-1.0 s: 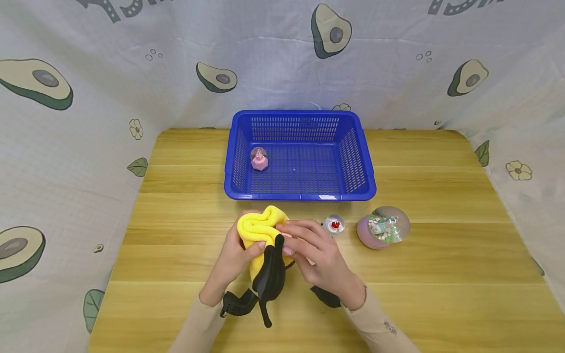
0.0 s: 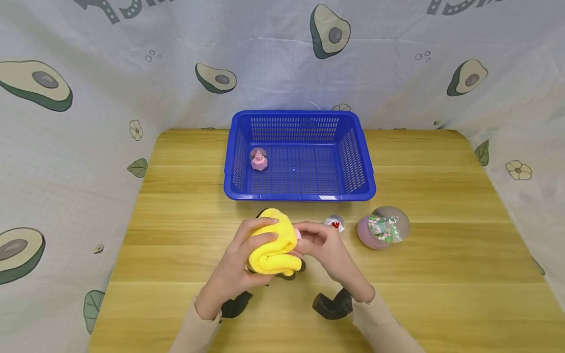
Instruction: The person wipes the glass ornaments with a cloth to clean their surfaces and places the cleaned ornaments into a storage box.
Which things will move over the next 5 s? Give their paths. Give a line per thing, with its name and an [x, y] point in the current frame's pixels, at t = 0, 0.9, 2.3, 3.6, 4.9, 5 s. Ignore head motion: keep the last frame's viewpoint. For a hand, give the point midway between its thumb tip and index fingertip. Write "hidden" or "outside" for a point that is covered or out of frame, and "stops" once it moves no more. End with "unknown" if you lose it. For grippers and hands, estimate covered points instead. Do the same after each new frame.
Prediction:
yellow and black folded cloth: [275, 245] [263, 249] [277, 241] [279, 239] [263, 241] [266, 241]
small snow globe with pink base: [295, 235] [285, 247] [295, 232] [298, 233] [311, 220] [309, 221]
left hand: [287, 257] [273, 231] [289, 241] [290, 248] [269, 234] [273, 236]
right hand: [299, 238] [292, 249] [303, 231] [305, 232] [317, 222] [315, 224]

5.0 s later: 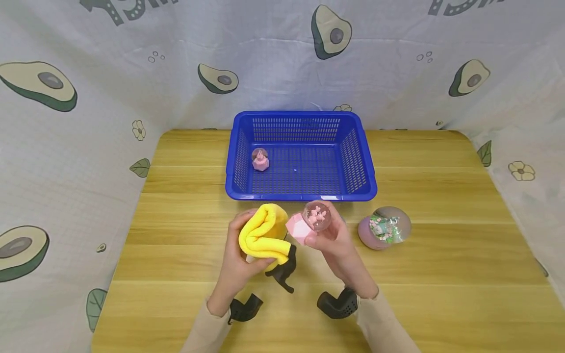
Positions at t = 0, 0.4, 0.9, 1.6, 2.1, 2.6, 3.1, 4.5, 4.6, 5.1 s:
yellow and black folded cloth: [267, 240] [283, 242] [278, 244] [273, 250] [286, 243] [279, 244] [271, 250] stops
small snow globe with pink base: [310, 221] [303, 237] [298, 235] [296, 245] [303, 238] [299, 234] [295, 248] [292, 241] [291, 246] [295, 243]
left hand: [273, 235] [299, 245] [293, 242] [284, 234] [300, 251] [293, 244] [282, 233] [280, 232] [277, 232] [284, 236]
right hand: [316, 223] [303, 235] [304, 232] [299, 254] [309, 233] [302, 229] [297, 250] [296, 243] [295, 250] [298, 250]

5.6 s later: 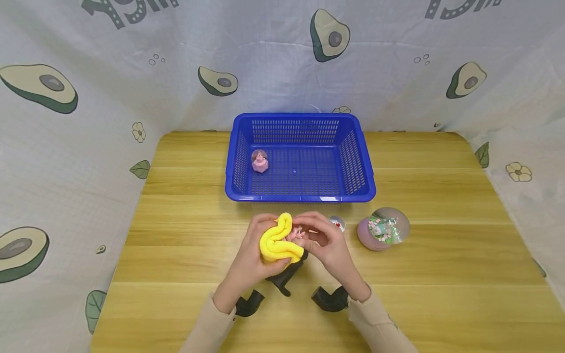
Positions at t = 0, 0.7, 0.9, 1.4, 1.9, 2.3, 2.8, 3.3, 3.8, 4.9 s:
yellow and black folded cloth: [280, 245] [278, 241] [275, 243] [265, 241] [254, 244] [254, 245] stops
small snow globe with pink base: [297, 235] [296, 231] [295, 227] [293, 224] [288, 195] [285, 168] [285, 145] [285, 134] [288, 139] [281, 154]
left hand: [296, 245] [293, 244] [290, 243] [278, 238] [263, 239] [263, 241] [262, 242] stops
right hand: [304, 231] [304, 225] [304, 224] [303, 218] [299, 188] [295, 160] [293, 136] [293, 125] [295, 133] [288, 150]

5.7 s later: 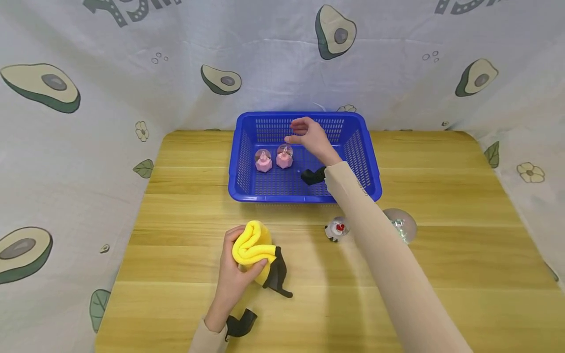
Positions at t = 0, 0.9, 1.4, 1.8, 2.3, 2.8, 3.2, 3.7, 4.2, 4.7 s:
yellow and black folded cloth: [257, 251] [259, 248] [261, 248] [262, 249] [263, 250] [262, 250] [263, 250] [263, 249] [267, 247] [277, 248]
left hand: [267, 246] [269, 243] [271, 244] [271, 244] [272, 246] [272, 246] [273, 245] [272, 244] [277, 243] [291, 243]
right hand: [299, 130] [359, 158] [375, 200] [363, 223] [354, 227] [350, 230] [347, 232] [346, 226] [342, 229] [337, 232]

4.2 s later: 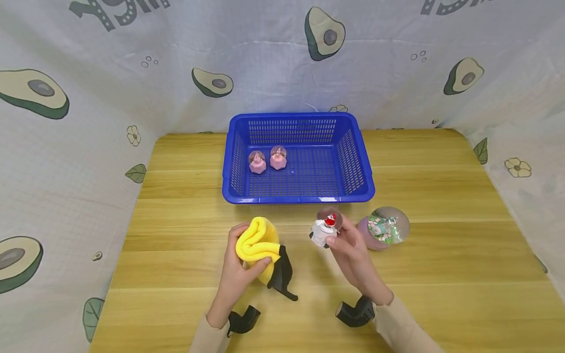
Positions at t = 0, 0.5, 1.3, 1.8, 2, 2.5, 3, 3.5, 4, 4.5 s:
yellow and black folded cloth: [261, 248] [271, 249] [281, 249] [291, 247] [290, 248] [278, 251] [273, 248] [277, 254] [284, 248] [284, 243]
Santa snow globe with white base: [326, 227] [318, 231] [299, 241] [307, 251] [307, 251] [298, 240] [293, 252] [298, 246] [302, 235] [302, 233]
left hand: [271, 244] [285, 243] [297, 244] [306, 256] [306, 256] [296, 240] [283, 229] [293, 235] [300, 247] [300, 247]
right hand: [335, 228] [330, 231] [313, 240] [312, 242] [311, 242] [308, 238] [301, 258] [306, 246] [310, 236] [306, 236]

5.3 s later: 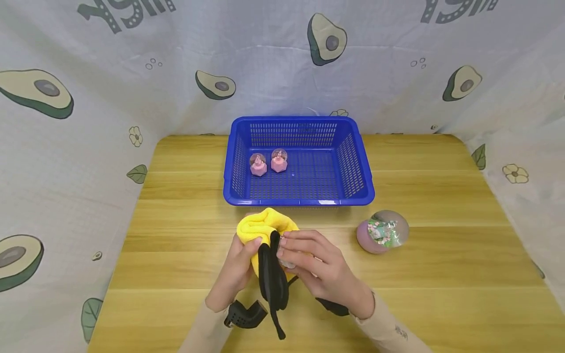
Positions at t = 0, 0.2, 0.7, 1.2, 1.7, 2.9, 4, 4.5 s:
yellow and black folded cloth: [267, 247] [268, 251] [285, 244] [277, 245] [270, 251] [282, 241] [263, 240] [271, 243]
Santa snow globe with white base: [288, 257] [294, 247] [296, 240] [297, 234] [292, 245] [302, 235] [309, 219] [302, 224]
left hand: [276, 232] [283, 233] [302, 257] [295, 242] [284, 233] [298, 252] [269, 231] [284, 238]
right hand: [293, 262] [298, 250] [305, 239] [304, 235] [299, 248] [312, 233] [320, 217] [317, 223]

